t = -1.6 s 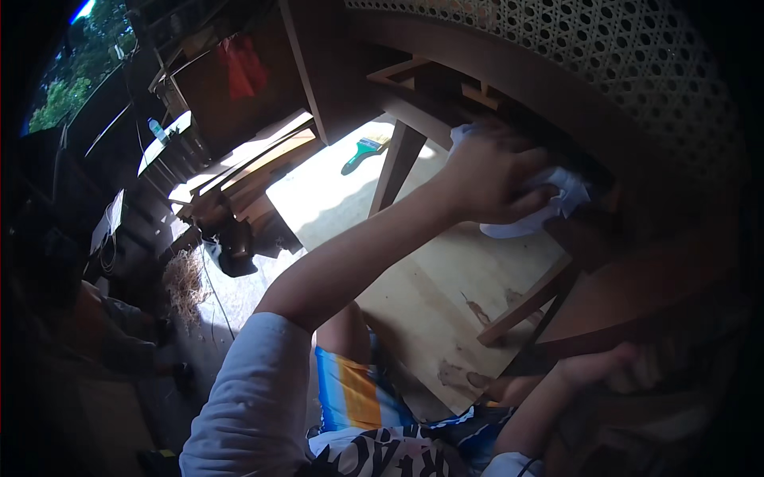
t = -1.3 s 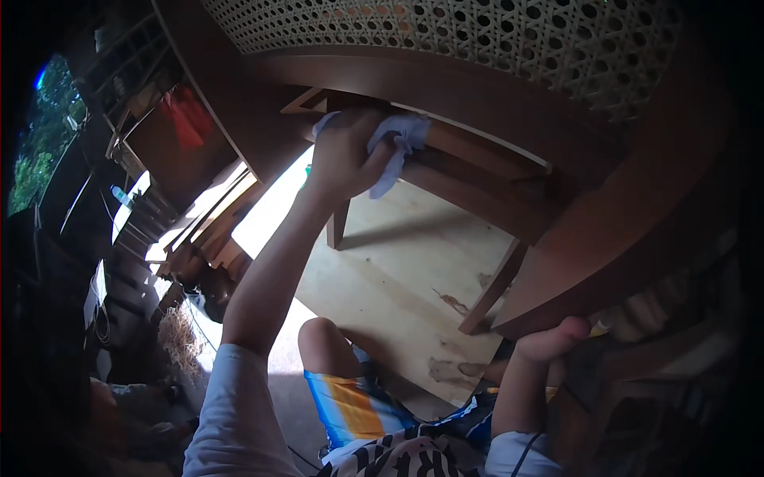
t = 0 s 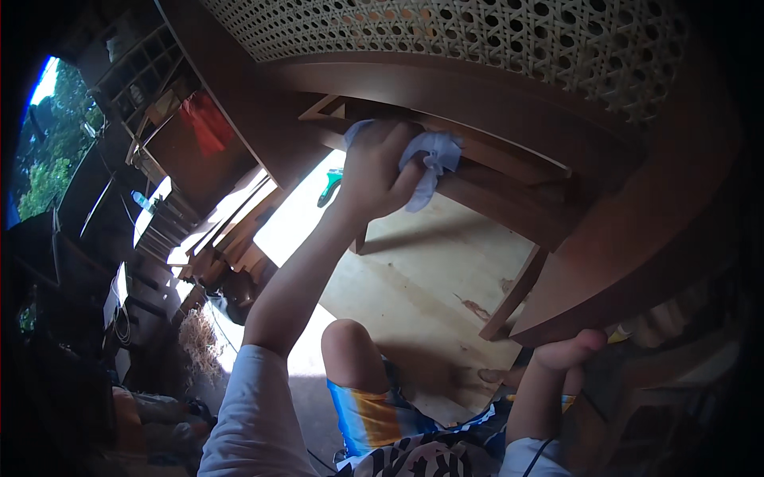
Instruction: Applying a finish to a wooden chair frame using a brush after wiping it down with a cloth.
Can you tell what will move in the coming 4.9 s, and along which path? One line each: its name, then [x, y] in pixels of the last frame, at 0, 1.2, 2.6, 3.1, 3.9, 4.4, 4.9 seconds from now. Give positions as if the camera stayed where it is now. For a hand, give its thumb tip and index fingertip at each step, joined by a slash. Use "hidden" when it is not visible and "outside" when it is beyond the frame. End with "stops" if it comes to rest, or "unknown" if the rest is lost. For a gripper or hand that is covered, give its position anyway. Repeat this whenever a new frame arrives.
white cloth: [424, 159] [565, 309] [314, 82] outside hidden [498, 314] [476, 358]
wooden chair frame with cane back: [466, 143] [458, 122] [422, 109] [419, 108] [485, 121] [505, 151] [505, 151]
left hand: [417, 161]/[418, 135] [548, 337]/[539, 264] [309, 79]/[298, 59] unknown
right hand: [584, 350]/[611, 276] [575, 334]/[605, 256] [592, 328]/[608, 238] [589, 334]/[604, 254] [559, 321]/[588, 237] [512, 421]/[546, 394] [480, 412]/[510, 362]

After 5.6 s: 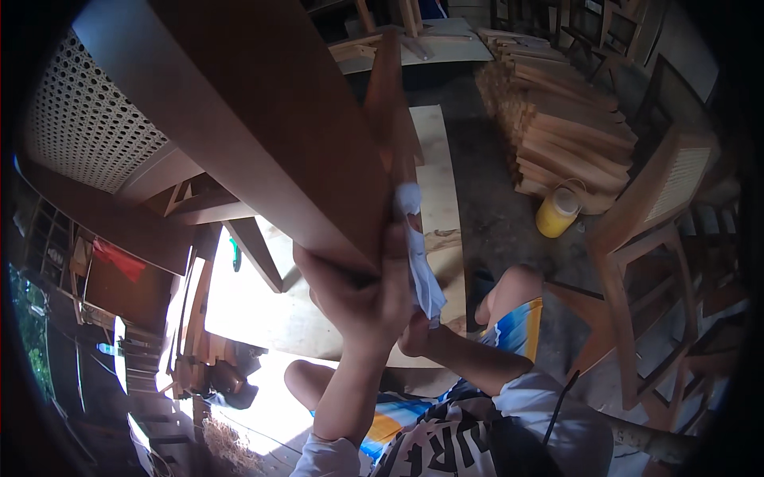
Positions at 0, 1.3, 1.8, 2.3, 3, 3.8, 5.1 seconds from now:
white cloth: [418, 256] [385, 68] [342, 283] [351, 226] [345, 244] [357, 126] [332, 159]
wooden chair frame with cane back: [281, 161] [247, 243] [273, 216] [249, 219] [216, 218] [251, 225] [242, 245]
left hand: [397, 232]/[319, 209] [258, 374]/[224, 325] [281, 342]/[253, 280] [298, 349]/[281, 275] [294, 352]/[299, 287] [320, 329]/[306, 296] [168, 339]/[169, 323]
right hand: [408, 309]/[401, 236] [383, 75]/[396, 61] [323, 356]/[313, 296] [332, 283]/[338, 227] [341, 289]/[339, 238] [355, 129]/[348, 127] [252, 186]/[267, 185]

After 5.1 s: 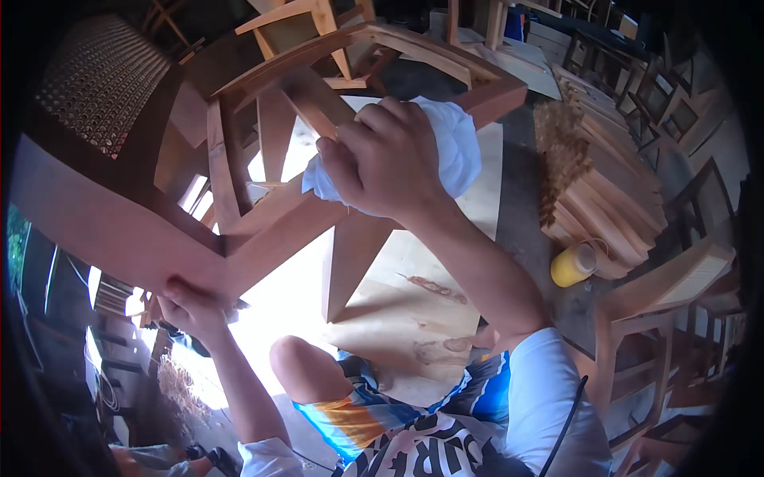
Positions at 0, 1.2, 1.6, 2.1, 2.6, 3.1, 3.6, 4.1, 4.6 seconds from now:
white cloth: [430, 149] [475, 178] [438, 201] [465, 201] [451, 232] [442, 240] [334, 193] [429, 214] [229, 185]
wooden chair frame with cane back: [275, 203] [288, 200] [269, 207] [292, 194] [296, 196] [313, 188] [293, 150] [293, 150] [278, 192]
left hand: [159, 288]/[162, 266] [127, 242]/[135, 228] [143, 227]/[144, 230] [252, 254]/[249, 243] [244, 250]/[251, 238] [253, 226]/[266, 219] [281, 294]/[245, 268] [526, 338]/[519, 218] [244, 181]/[208, 168]
right hand: [327, 145]/[344, 149] [388, 157]/[419, 150] [383, 202]/[404, 177] [432, 206]/[452, 158] [401, 235]/[432, 188] [355, 242]/[376, 199] [252, 207]/[265, 169] [600, 218]/[544, 154] [488, 176]/[452, 164]

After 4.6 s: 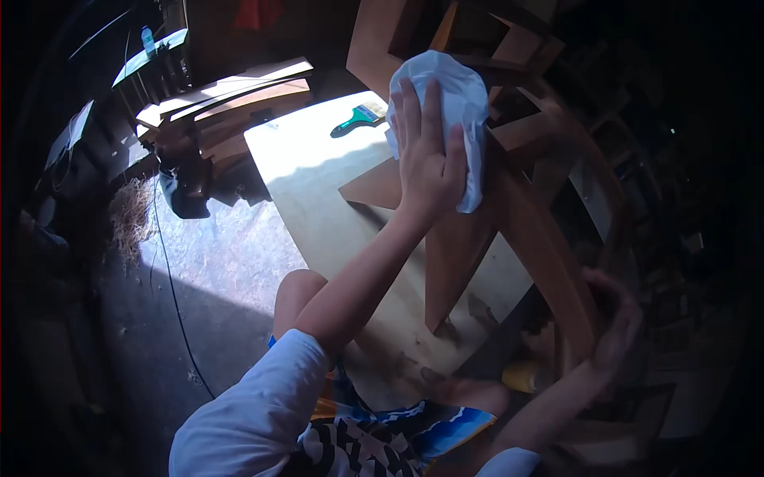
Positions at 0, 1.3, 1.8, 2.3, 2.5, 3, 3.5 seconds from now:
white cloth: [442, 119] [410, 166] [453, 189] [464, 192] [481, 208] [538, 255] [415, 126]
wooden chair frame with cane back: [495, 179] [471, 168] [488, 165] [503, 181] [506, 176] [467, 157] [475, 163]
left hand: [463, 134]/[434, 86] [442, 188]/[405, 139] [472, 221]/[444, 158] [481, 228]/[472, 164] [488, 233]/[473, 168] [528, 295]/[558, 255] [436, 138]/[398, 93]
right hand: [635, 306]/[599, 273] [655, 307]/[631, 285] [653, 313]/[629, 290] [648, 317]/[629, 291] [649, 319]/[626, 288] [661, 324]/[630, 287] [643, 316]/[614, 292]

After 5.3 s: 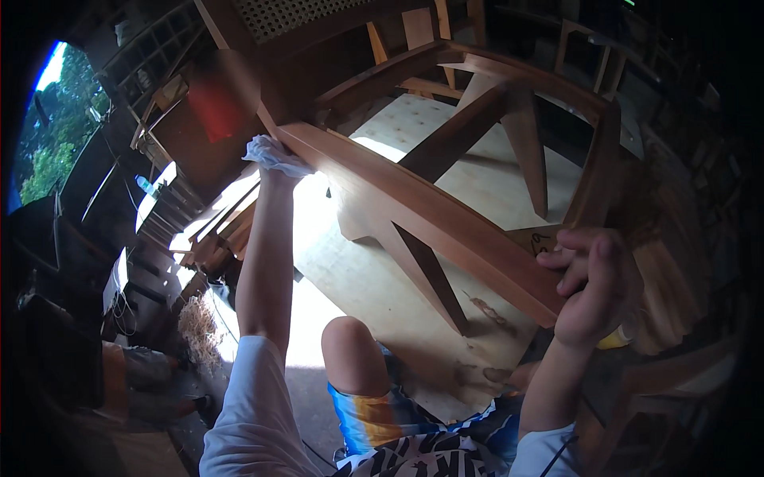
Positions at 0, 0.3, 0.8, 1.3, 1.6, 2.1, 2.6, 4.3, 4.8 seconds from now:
white cloth: [277, 156] [313, 171] [349, 213] [373, 227] [363, 243] [352, 250] [357, 246] [410, 298] [445, 331]
wooden chair frame with cane back: [412, 191] [420, 198] [425, 191] [441, 194] [426, 195] [430, 197] [458, 208] [460, 214] [461, 218]
left hand: [289, 128]/[304, 131] [299, 140]/[321, 133] [337, 192]/[345, 189] [357, 219]/[366, 202] [353, 224]/[350, 210] [348, 225]/[348, 224] [384, 238]/[379, 213] [427, 287]/[421, 271] [457, 314]/[459, 306]
right hand: [615, 238]/[567, 235] [620, 246]/[574, 242] [626, 241]/[586, 228] [667, 238]/[632, 240] [677, 248]/[639, 236] [660, 237]/[625, 233] [661, 234]/[626, 238] [652, 244]/[611, 254] [627, 240]/[600, 248]

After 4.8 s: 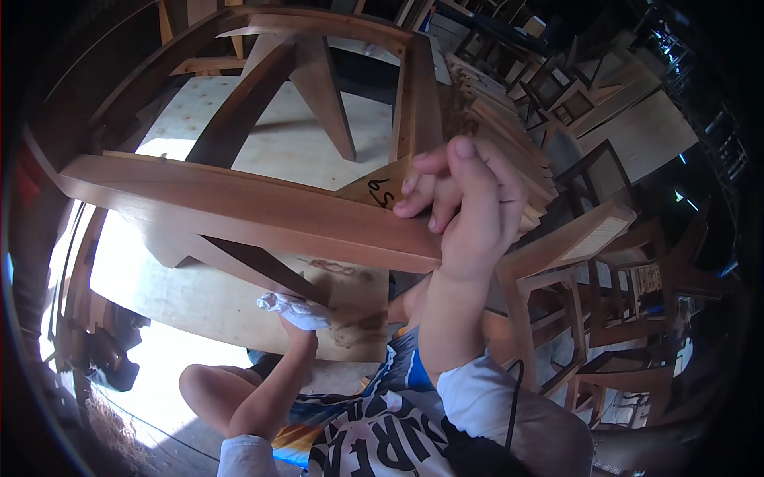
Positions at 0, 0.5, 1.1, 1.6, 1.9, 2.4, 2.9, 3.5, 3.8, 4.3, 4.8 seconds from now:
white cloth: [295, 310] [243, 288] [257, 287] [251, 369] [415, 344] [377, 232] [383, 175] [392, 129] [385, 141] [404, 58] [397, 66]
wooden chair frame with cane back: [251, 191] [237, 199] [215, 189] [218, 168] [218, 168] [218, 168] [218, 168] [218, 168] [218, 168] [218, 168] [216, 184]
left hand: [296, 288]/[293, 279] [214, 285]/[210, 267] [239, 286]/[216, 273] [246, 393]/[228, 284] [421, 356]/[420, 321] [229, 244]/[191, 185] [249, 235]/[242, 206] [240, 220]/[228, 200] [244, 222]/[231, 200] [463, 334]/[445, 293] [431, 258]/[410, 269]
right hand: [460, 145]/[426, 163] [480, 151]/[430, 179] [507, 160]/[450, 172] [469, 392]/[449, 343] [413, 382]/[389, 305] [381, 344]/[376, 240] [469, 212]/[391, 204] [441, 134]/[405, 131] [433, 149]/[401, 149] [428, 57]/[408, 57] [422, 62]/[408, 61]

